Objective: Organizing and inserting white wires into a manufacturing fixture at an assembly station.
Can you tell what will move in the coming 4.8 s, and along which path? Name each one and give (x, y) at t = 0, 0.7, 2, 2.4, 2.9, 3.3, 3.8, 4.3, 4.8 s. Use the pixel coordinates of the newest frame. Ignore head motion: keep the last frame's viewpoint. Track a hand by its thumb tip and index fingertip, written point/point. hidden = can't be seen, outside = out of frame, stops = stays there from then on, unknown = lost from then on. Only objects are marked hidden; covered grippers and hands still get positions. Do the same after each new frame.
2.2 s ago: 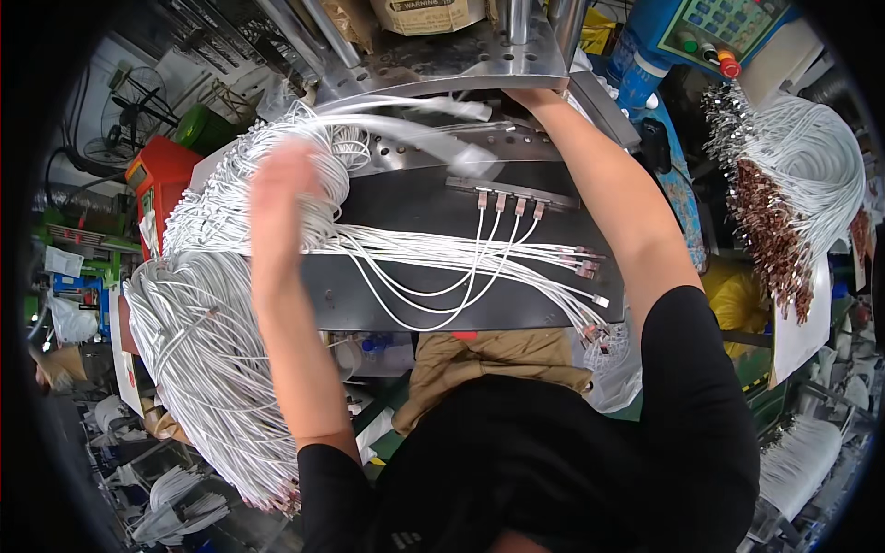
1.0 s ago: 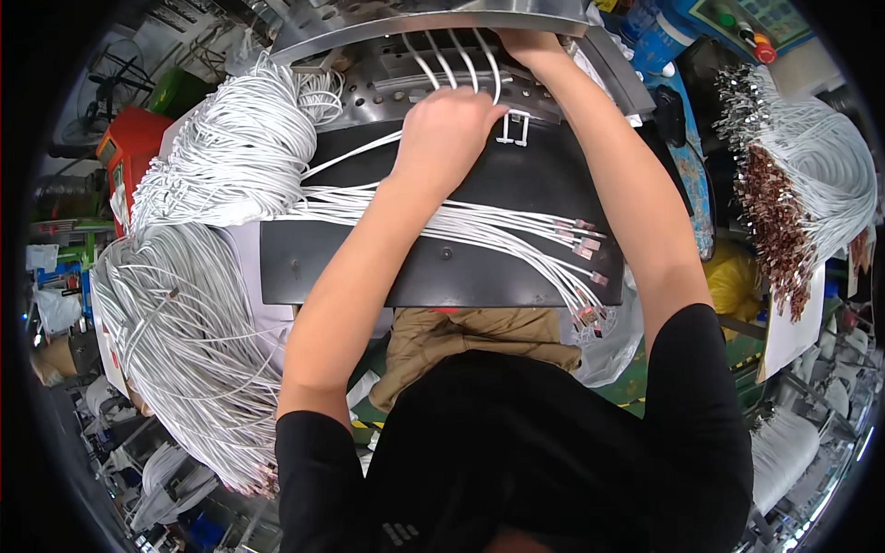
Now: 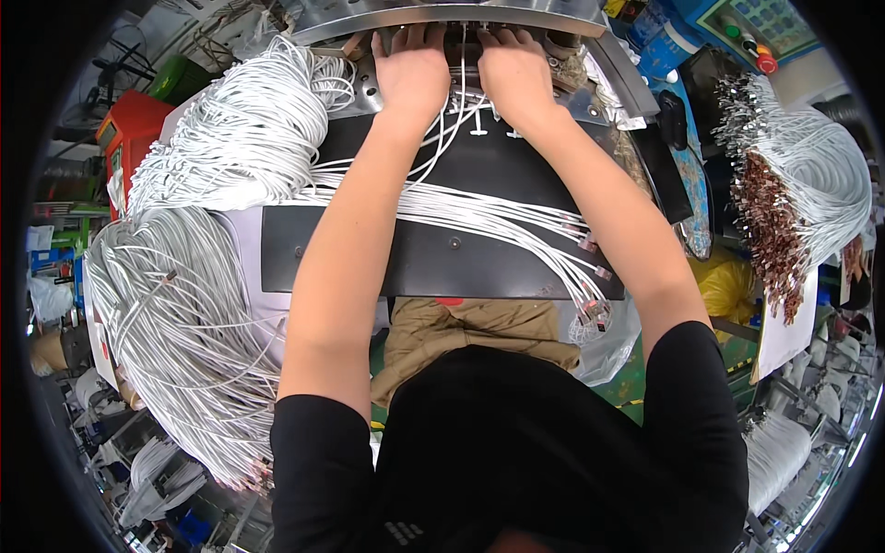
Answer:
bunch of white wires: (459, 90) (445, 114) stops
bunch of white wires: hidden hidden hidden hidden (510, 205) (487, 169) (492, 185) (508, 144) (479, 211)
left hand: (436, 53)/(437, 20) (349, 297)/(365, 307) (493, 320)/(475, 294) (550, 248)/(560, 209) (351, 200)/(357, 182) (420, 183)/(404, 177) (459, 182)/(446, 182) (486, 168)/(461, 174) (510, 211)/(516, 221)
right hand: (480, 56)/(482, 33) (563, 320)/(561, 311) (548, 305)/(533, 309) (507, 155)/(503, 132) (618, 306)/(607, 310) (652, 262)/(650, 248) (532, 188)/(514, 166) (569, 157)/(556, 133) (547, 119)/(510, 113)

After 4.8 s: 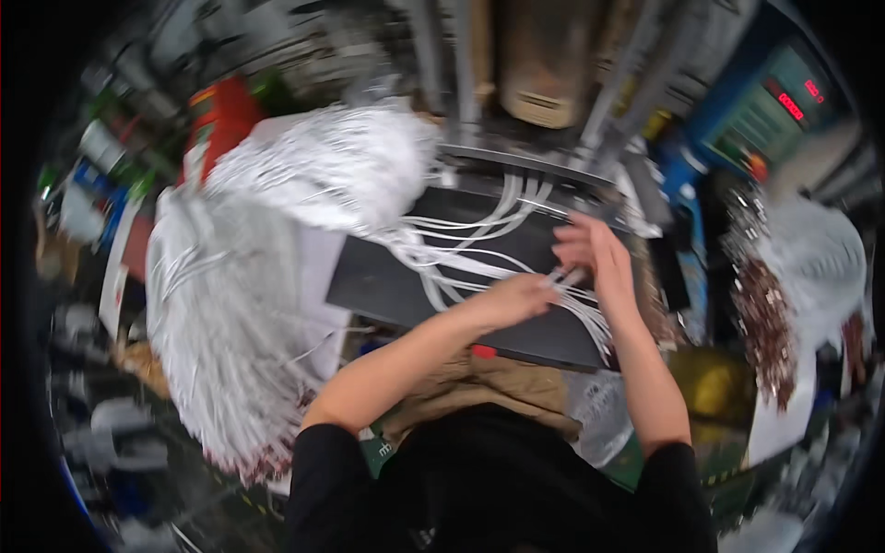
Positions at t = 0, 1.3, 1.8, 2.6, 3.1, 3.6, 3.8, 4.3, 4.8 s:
metal fixture bar: (550, 209) (556, 227) (556, 232) (564, 237) (568, 243) (565, 244) (566, 245) (568, 239) (572, 239)
bunch of white wires: (532, 288) (534, 276) (531, 279) (535, 277) (537, 279) (534, 284) (536, 287) (554, 289) (551, 287)
left hand: (555, 293)/(558, 303) (558, 256)/(556, 264) (553, 259)/(552, 270) (544, 257)/(534, 261) (535, 241)/(531, 253) (529, 249)/(527, 266) (533, 251)/(525, 265) (536, 304)/(530, 299) (535, 273)/(527, 270)
right hand: (598, 225)/(571, 216) (579, 240)/(569, 234) (572, 250)/(568, 238) (566, 259)/(570, 249) stops

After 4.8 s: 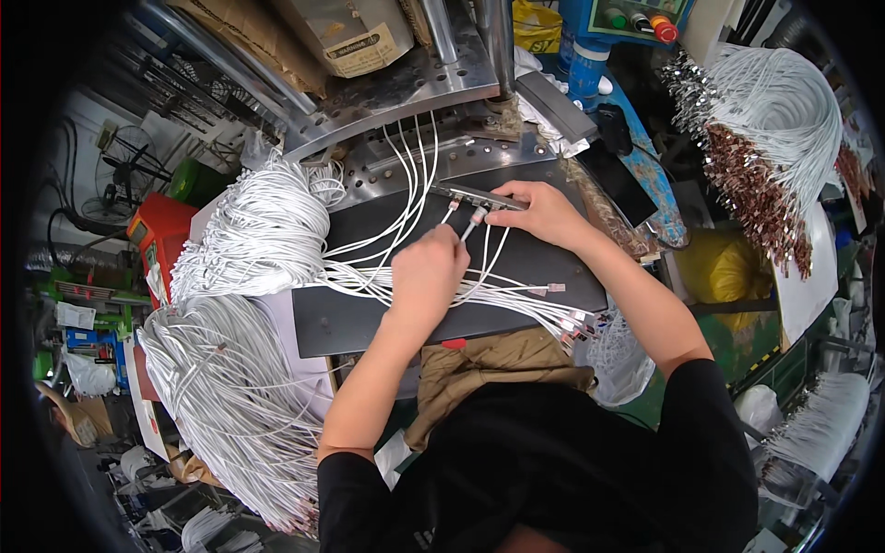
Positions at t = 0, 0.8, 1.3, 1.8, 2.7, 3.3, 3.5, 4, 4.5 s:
metal fixture bar: (480, 196) (476, 206) (481, 213) (481, 213) (442, 184) hidden hidden hidden hidden
bunch of white wires: (418, 169) (418, 169) (417, 171) (383, 156) hidden hidden hidden hidden hidden
bunch of white wires: (477, 256) (480, 262) (472, 270) (472, 270) (440, 231) (412, 131) (422, 166) (426, 168) (415, 183)
left hand: (460, 247)/(451, 247) (465, 237)/(454, 239) (393, 147)/(401, 153) (342, 174)/(359, 177) (471, 259)/(456, 267) (440, 136)/(432, 151) (400, 139)/(397, 136) (395, 136)/(384, 108) (405, 372)/(423, 386)
right hand: (491, 221)/(493, 203) (490, 230)/(493, 212) (458, 113)/(457, 100) (440, 85)/(440, 73) (480, 171)/(483, 166) (444, 77)/(444, 75) (422, 119)/(423, 100) (420, 131)/(426, 114) (677, 257)/(668, 265)

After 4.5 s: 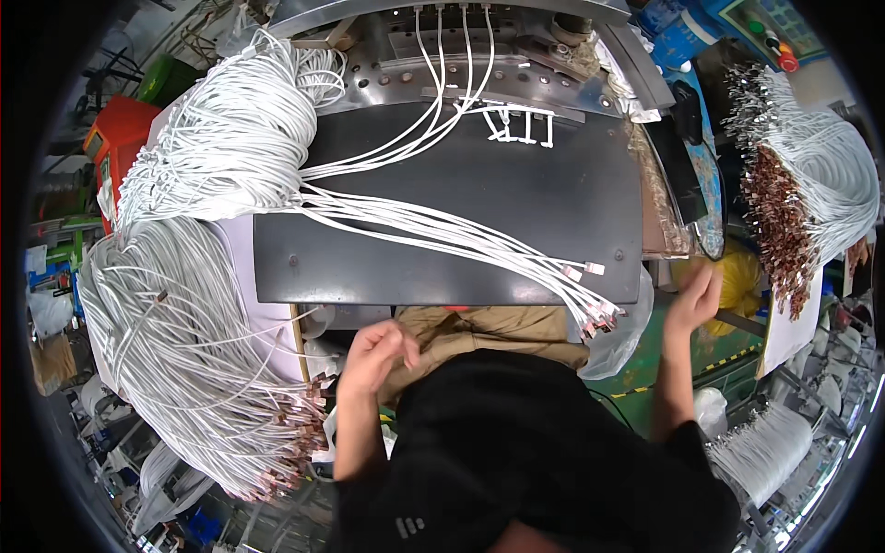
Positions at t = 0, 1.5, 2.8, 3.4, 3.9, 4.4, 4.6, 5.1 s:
bunch of white wires: hidden hidden (560, 216) (511, 173) (542, 153) (489, 245) (484, 193) (495, 189)
left hand: (391, 329)/(409, 346) (490, 346)/(475, 308) (539, 211)/(532, 186) (405, 185)/(398, 177) (468, 162)/(447, 172) (524, 209)/(535, 219) (494, 143)/(512, 147) (509, 145)/(512, 154)
right hand: (705, 266)/(693, 270) (673, 263)/(652, 268) (594, 215)/(603, 168) (576, 183)/(572, 154) (587, 167)/(590, 154) (536, 160)/(517, 150) (554, 203)/(542, 187) (541, 152)/(530, 117)

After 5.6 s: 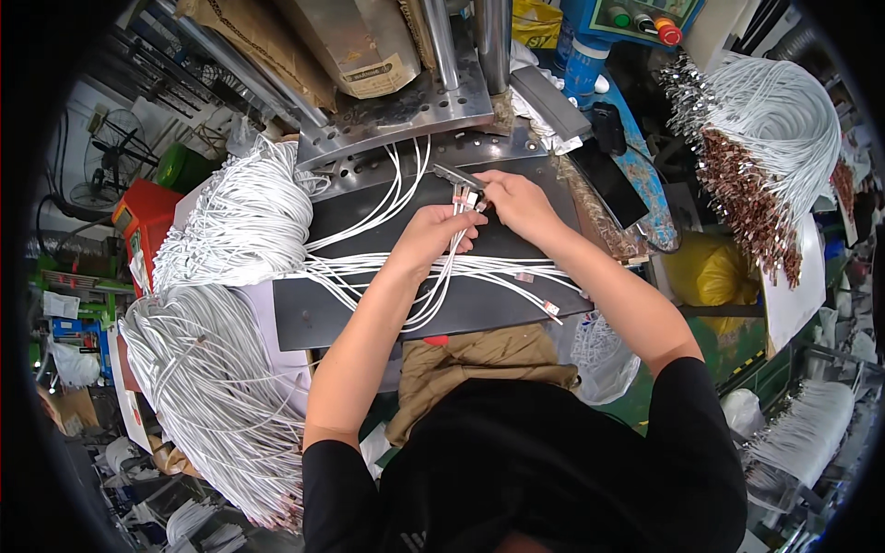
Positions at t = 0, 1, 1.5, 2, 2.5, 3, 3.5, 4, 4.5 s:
metal fixture bar: (467, 181) (467, 189) (462, 195) (457, 207) (457, 207) (457, 207) (453, 204) hidden hidden
bunch of white wires: (404, 180) (404, 180) (404, 180) (404, 180) (389, 151) hidden hidden hidden hidden
bunch of white wires: (454, 246) (456, 250) (456, 255) (464, 262) (464, 262) (464, 262) (465, 247) (400, 148) (407, 161)
white plastic runner: hidden hidden hidden hidden hidden (407, 110) (450, 187) stops
left hand: (477, 215)/(485, 224) (459, 213)/(464, 223) (445, 222)/(444, 233) (397, 154)/(386, 159) (409, 151)/(421, 170) (185, 236)/(194, 259) (476, 280)/(477, 267) (430, 171)/(417, 181) (390, 126)/(388, 119)
right hand: (488, 190)/(476, 182) (482, 213)/(483, 196) (482, 220)/(483, 202) (478, 153)/(479, 142) (424, 66)/(445, 47) (432, 91)/(435, 78) (518, 212)/(512, 198) (432, 66)/(434, 60) (408, 115)/(412, 88)

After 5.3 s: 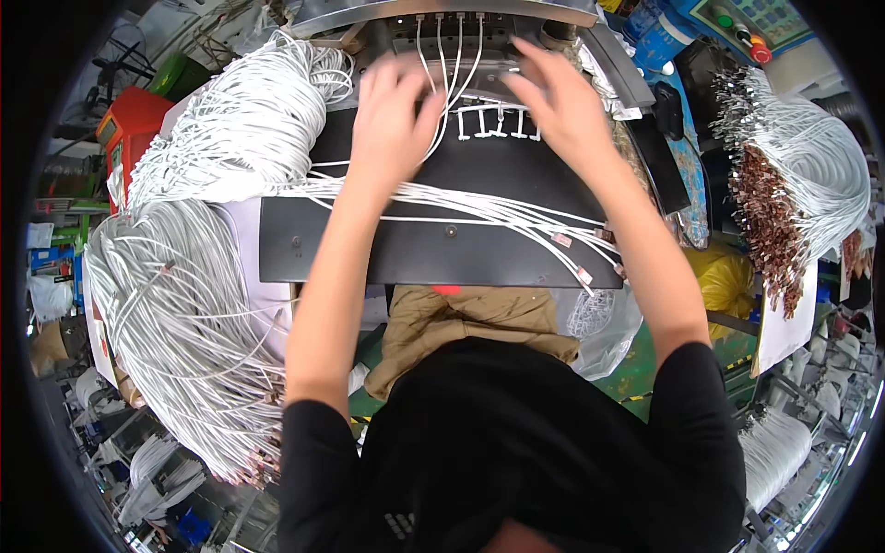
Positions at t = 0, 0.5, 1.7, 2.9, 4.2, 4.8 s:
metal fixture bar: (491, 97) (491, 97) (491, 97) (491, 97) (491, 97) (515, 103)
bunch of white wires: hidden hidden hidden (538, 192) (519, 246) (486, 169)
left hand: (440, 95)/(437, 72) (347, 282)/(363, 284) (514, 281)/(504, 245) (476, 191)/(467, 183) (530, 231)/(527, 256) (507, 126)/(522, 136)
right hand: (521, 74)/(522, 53) (567, 306)/(560, 304) (549, 227)/(534, 213) (613, 214)/(615, 188) (563, 206)/(558, 199) (558, 124)/(553, 94)

